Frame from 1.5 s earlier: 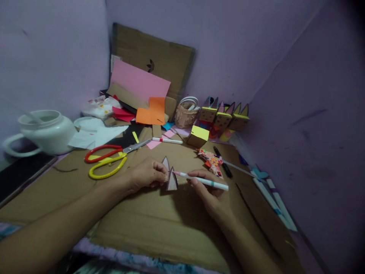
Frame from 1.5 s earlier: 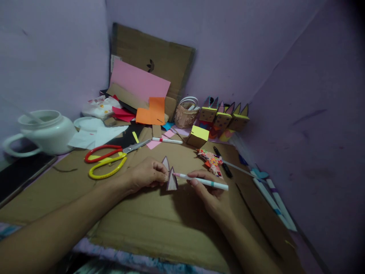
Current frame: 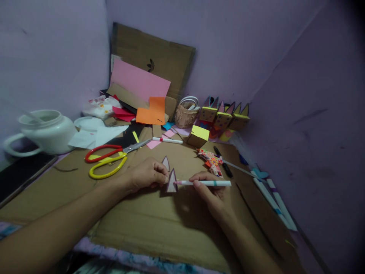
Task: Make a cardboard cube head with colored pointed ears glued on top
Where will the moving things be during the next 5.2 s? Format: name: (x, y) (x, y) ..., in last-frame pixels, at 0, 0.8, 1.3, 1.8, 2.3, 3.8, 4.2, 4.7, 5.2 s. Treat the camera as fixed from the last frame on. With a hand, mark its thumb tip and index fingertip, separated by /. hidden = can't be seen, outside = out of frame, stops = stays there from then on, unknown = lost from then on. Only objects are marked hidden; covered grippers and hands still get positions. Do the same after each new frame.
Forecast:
white marker with pink tip and teal band: (203, 183) (204, 182) (215, 171) (224, 169) (224, 168) hidden (200, 165) (179, 157) (183, 158)
left hand: (169, 182)/(167, 183) (170, 181)/(167, 183) (171, 186)/(169, 191) (170, 169)/(165, 175) (159, 164)/(160, 163) (151, 164)/(158, 160) (152, 164)/(159, 164) (156, 164)/(165, 166) (162, 163)/(164, 166)
right hand: (193, 181)/(189, 183) (194, 181)/(190, 184) (208, 168)/(203, 165) (216, 163)/(210, 158) (217, 162)/(212, 157) unknown

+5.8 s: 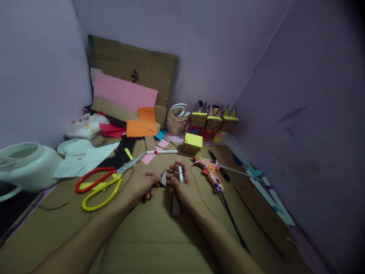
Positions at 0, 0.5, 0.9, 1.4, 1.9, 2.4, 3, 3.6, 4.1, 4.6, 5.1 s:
white marker with pink tip and teal band: (180, 173) (180, 172) (195, 163) (199, 178) (191, 183) (189, 185) (188, 185) (189, 186) (186, 186) (184, 188) (184, 188)
left hand: (162, 176)/(160, 185) (161, 182)/(157, 188) (157, 181)/(156, 186) (157, 187)/(158, 190) stops
right hand: (171, 180)/(175, 163) (171, 180)/(175, 164) (186, 160)/(183, 156) (194, 174)/(188, 178) (186, 178)/(182, 185) (183, 180)/(179, 186) (182, 182)/(179, 188) (182, 182)/(178, 189) (180, 184)/(175, 187) (178, 186)/(174, 190) (179, 186)/(174, 190)

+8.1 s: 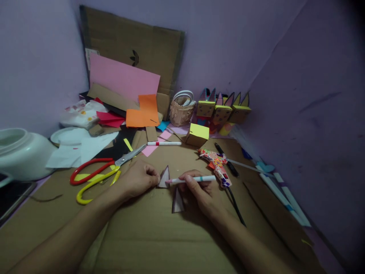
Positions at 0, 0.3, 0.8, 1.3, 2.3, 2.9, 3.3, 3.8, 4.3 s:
white marker with pink tip and teal band: (191, 180) (190, 182) (201, 176) (214, 190) (204, 185) (208, 195) (206, 196) (205, 199) (206, 196)
left hand: (158, 182)/(158, 185) (158, 182)/(158, 185) (158, 180)/(158, 185) (157, 181)/(158, 185) (175, 186)/(163, 196) stops
right hand: (185, 177)/(179, 180) (184, 179)/(178, 183) (197, 172)/(190, 176) (213, 180)/(204, 189) (202, 176)/(195, 188) (203, 190)/(195, 200) (199, 194)/(192, 201) (198, 195)/(192, 205) (201, 191)/(196, 201)

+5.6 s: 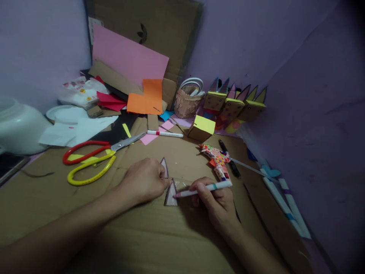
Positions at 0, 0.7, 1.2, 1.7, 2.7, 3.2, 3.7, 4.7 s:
white marker with pink tip and teal band: (202, 190) (203, 190) (202, 174) (196, 172) (194, 165) (190, 180) (190, 180) hidden
pink triangular ear with dark outline: (164, 168) (164, 168) (164, 168) (164, 168) (158, 164) (156, 169) (151, 161) (131, 136)
cardboard cube with yellow top: (202, 129) (202, 129) (202, 129) (202, 129) (202, 129) (202, 129) (199, 126) (154, 164)
left hand: (169, 180)/(158, 187) (171, 177)/(156, 187) (156, 163)/(154, 165) (161, 175)/(157, 161) (152, 163)/(151, 172) (152, 168)/(148, 173) (146, 155)/(145, 163) (123, 131)/(122, 144)
right hand: (196, 185)/(189, 193) (198, 184)/(190, 194) (196, 179)/(188, 167) (188, 174)/(182, 164) (184, 171)/(181, 160) (211, 161)/(213, 137) (198, 131)/(207, 108) (156, 176)/(163, 136)

